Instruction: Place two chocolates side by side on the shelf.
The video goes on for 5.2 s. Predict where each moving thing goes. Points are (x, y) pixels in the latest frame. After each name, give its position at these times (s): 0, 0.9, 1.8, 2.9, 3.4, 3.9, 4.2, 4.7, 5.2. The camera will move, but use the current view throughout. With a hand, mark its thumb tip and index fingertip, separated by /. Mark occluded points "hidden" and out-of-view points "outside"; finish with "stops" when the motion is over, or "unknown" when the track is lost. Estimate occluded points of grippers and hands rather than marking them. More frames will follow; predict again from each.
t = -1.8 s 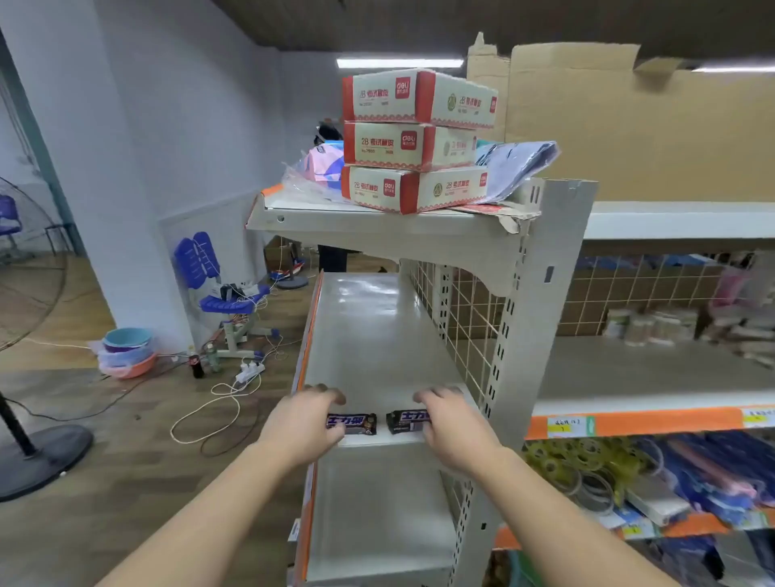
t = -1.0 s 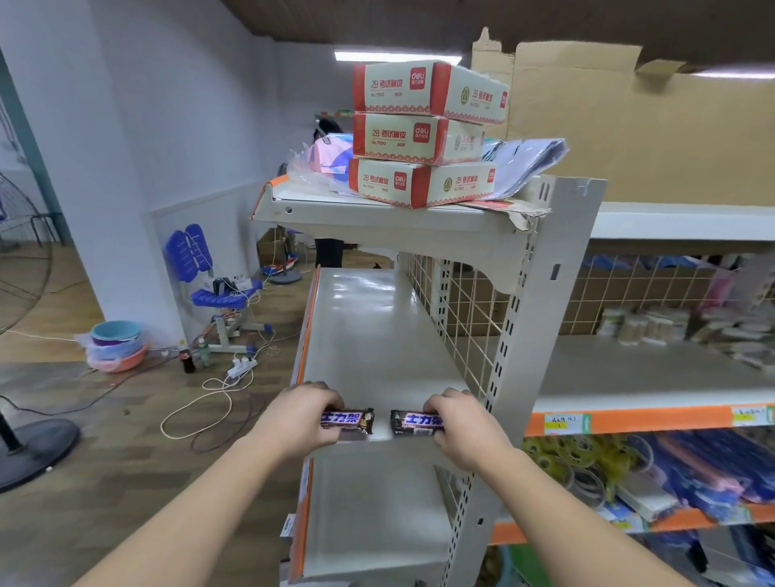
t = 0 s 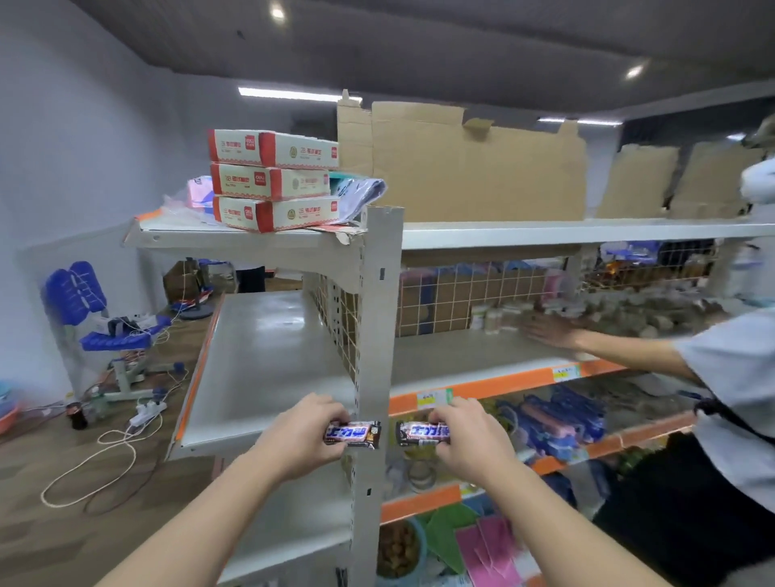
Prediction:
brown Snickers chocolate bar: (350, 432) outside hidden hidden hidden hidden hidden hidden hidden
brown Snickers chocolate bar: (426, 432) outside hidden hidden hidden hidden hidden hidden hidden
left hand: (347, 438)/(352, 422) outside/(691, 584) unknown
right hand: (440, 433)/(428, 412) outside unknown

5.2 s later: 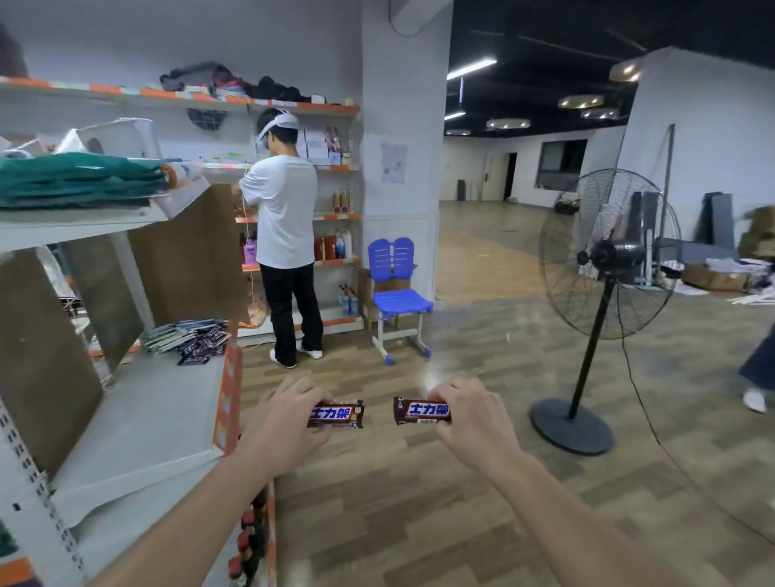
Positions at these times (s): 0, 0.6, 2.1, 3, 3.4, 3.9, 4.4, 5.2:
brown Snickers chocolate bar: (333, 414) (366, 359) (288, 292) (153, 340) (133, 361) (135, 390) (124, 433) (61, 458)
brown Snickers chocolate bar: (425, 410) (442, 355) (331, 281) (191, 311) (154, 322) (146, 355) (144, 397) (89, 423)
left hand: (333, 422)/(337, 401) (368, 365)/(367, 348) (291, 295)/(287, 286) (157, 342)/(145, 336) (140, 365)/(124, 358) (140, 393)/(124, 387) (130, 436)/(114, 431) (64, 462)/(45, 459)
right hand: (439, 414)/(426, 397) (452, 359)/(443, 348) (335, 280)/(329, 275) (197, 310)/(185, 306) (163, 324)/(150, 320) (152, 351)/(141, 352) (152, 393)/(139, 391) (97, 419)/(82, 419)

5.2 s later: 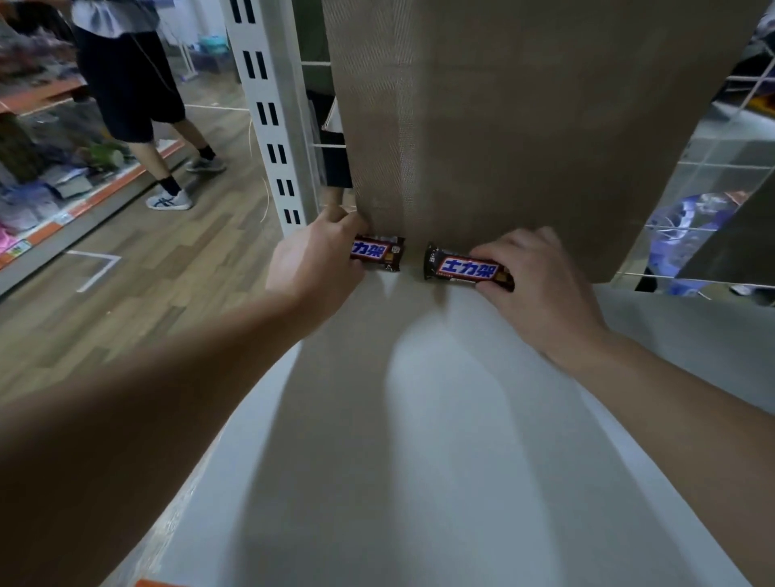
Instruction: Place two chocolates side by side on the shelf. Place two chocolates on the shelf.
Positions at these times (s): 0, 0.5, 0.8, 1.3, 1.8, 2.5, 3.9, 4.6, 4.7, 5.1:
left hand: (354, 256)/(360, 229) (356, 251)/(364, 218) (361, 250)/(376, 224) (355, 257)/(371, 232) (351, 260)/(359, 244) (356, 262)/(363, 248) (374, 264)/(367, 243) (447, 425)/(427, 397) (459, 483)/(434, 445) unknown
right hand: (483, 278)/(472, 252) (481, 270)/(472, 250) (478, 274)/(473, 256) (483, 272)/(474, 249) (481, 274)/(473, 249) (485, 276)/(476, 247) (499, 274)/(489, 253) (559, 437)/(548, 396) (599, 498)/(582, 441) unknown

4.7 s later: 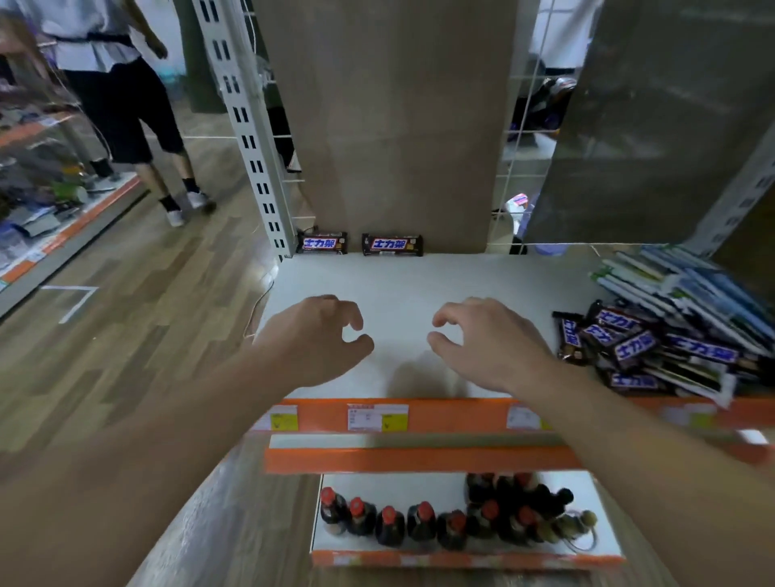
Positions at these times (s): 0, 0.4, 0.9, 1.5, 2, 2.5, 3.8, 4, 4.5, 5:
brown Snickers chocolate bar: (634, 346) (634, 346) (634, 346) (634, 346) (635, 340) (537, 326) (349, 323) (319, 312) (318, 264) (324, 251)
brown Snickers chocolate bar: (602, 335) (602, 335) (602, 335) (602, 335) (606, 337) (609, 340) (465, 307) (426, 294) (393, 273) (386, 258)
left hand: (370, 329)/(362, 324) (410, 442)/(405, 397) (660, 493)/(615, 436) (676, 371)/(636, 344) (643, 348)/(619, 325) (537, 334)/(534, 309) (339, 332)/(346, 308) (312, 317)/(318, 296) (314, 273)/(315, 251) (315, 256)/(320, 237)
right hand: (428, 326)/(431, 313) (501, 419)/(503, 396) outside/(741, 437) (753, 403)/(732, 380) (726, 346)/(713, 332) (606, 344)/(621, 337) (477, 318)/(470, 295) (432, 304)/(429, 280) (402, 278)/(394, 261) (395, 263)/(387, 244)

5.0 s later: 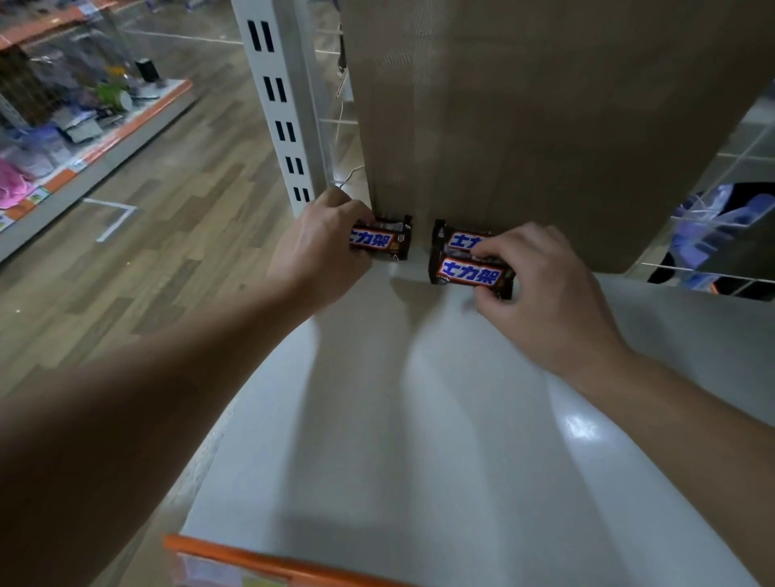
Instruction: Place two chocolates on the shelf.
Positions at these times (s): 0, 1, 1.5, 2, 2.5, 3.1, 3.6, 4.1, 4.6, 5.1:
brown Snickers chocolate bar: (471, 272) (362, 258) (363, 254) stops
brown Snickers chocolate bar: outside outside outside outside outside outside outside outside outside (761, 492)
left hand: (359, 248)/(370, 217) (333, 260)/(320, 230) (336, 253)/(325, 234) (336, 249)/(325, 227) (322, 264)/(327, 255) (486, 565)/(463, 482) outside outside outside outside/(757, 473)
right hand: (487, 286)/(479, 253) (377, 265)/(370, 241) (377, 261)/(372, 254) (375, 264)/(372, 236) (416, 279)/(416, 247) outside/(642, 499) unknown

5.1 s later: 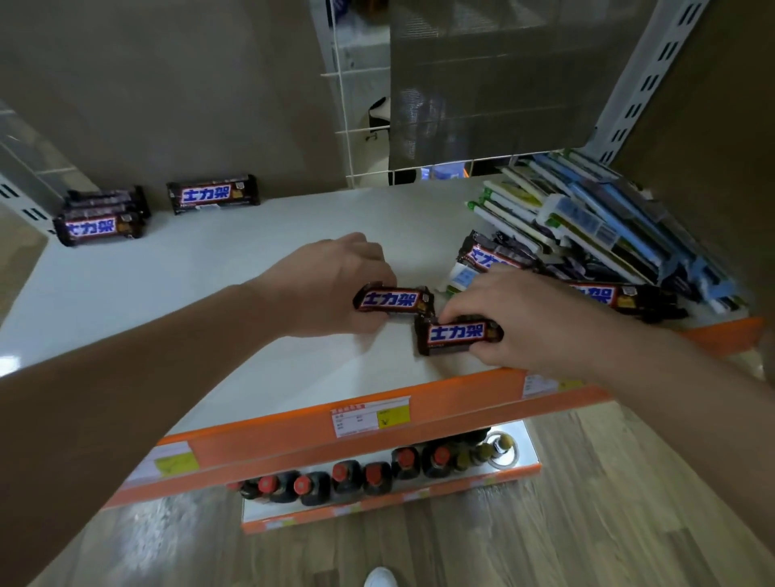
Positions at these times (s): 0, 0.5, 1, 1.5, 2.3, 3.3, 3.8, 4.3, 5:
brown Snickers chocolate bar: (394, 299) (311, 267) (211, 278) (72, 330) (31, 431) (13, 337) (71, 261) (84, 255) (112, 258)
brown Snickers chocolate bar: (458, 333) (449, 274) (429, 254) (306, 260) (319, 352) (186, 290) (194, 204) (191, 199) (190, 195)
left hand: (391, 311)/(394, 289) (308, 282)/(314, 253) (196, 295)/(206, 258) (50, 352)/(69, 313) (12, 456)/(33, 401) (8, 355)/(8, 320) (61, 276)/(64, 243) (70, 269)/(73, 237) (101, 272)/(104, 239)
right hand: (461, 348)/(427, 315) (461, 286)/(436, 245) (450, 270)/(429, 229) (339, 276)/(308, 237) (343, 370)/(310, 339) (205, 304)/(187, 273) (214, 214)/(201, 200) (220, 206)/(196, 189) (217, 202)/(192, 181)

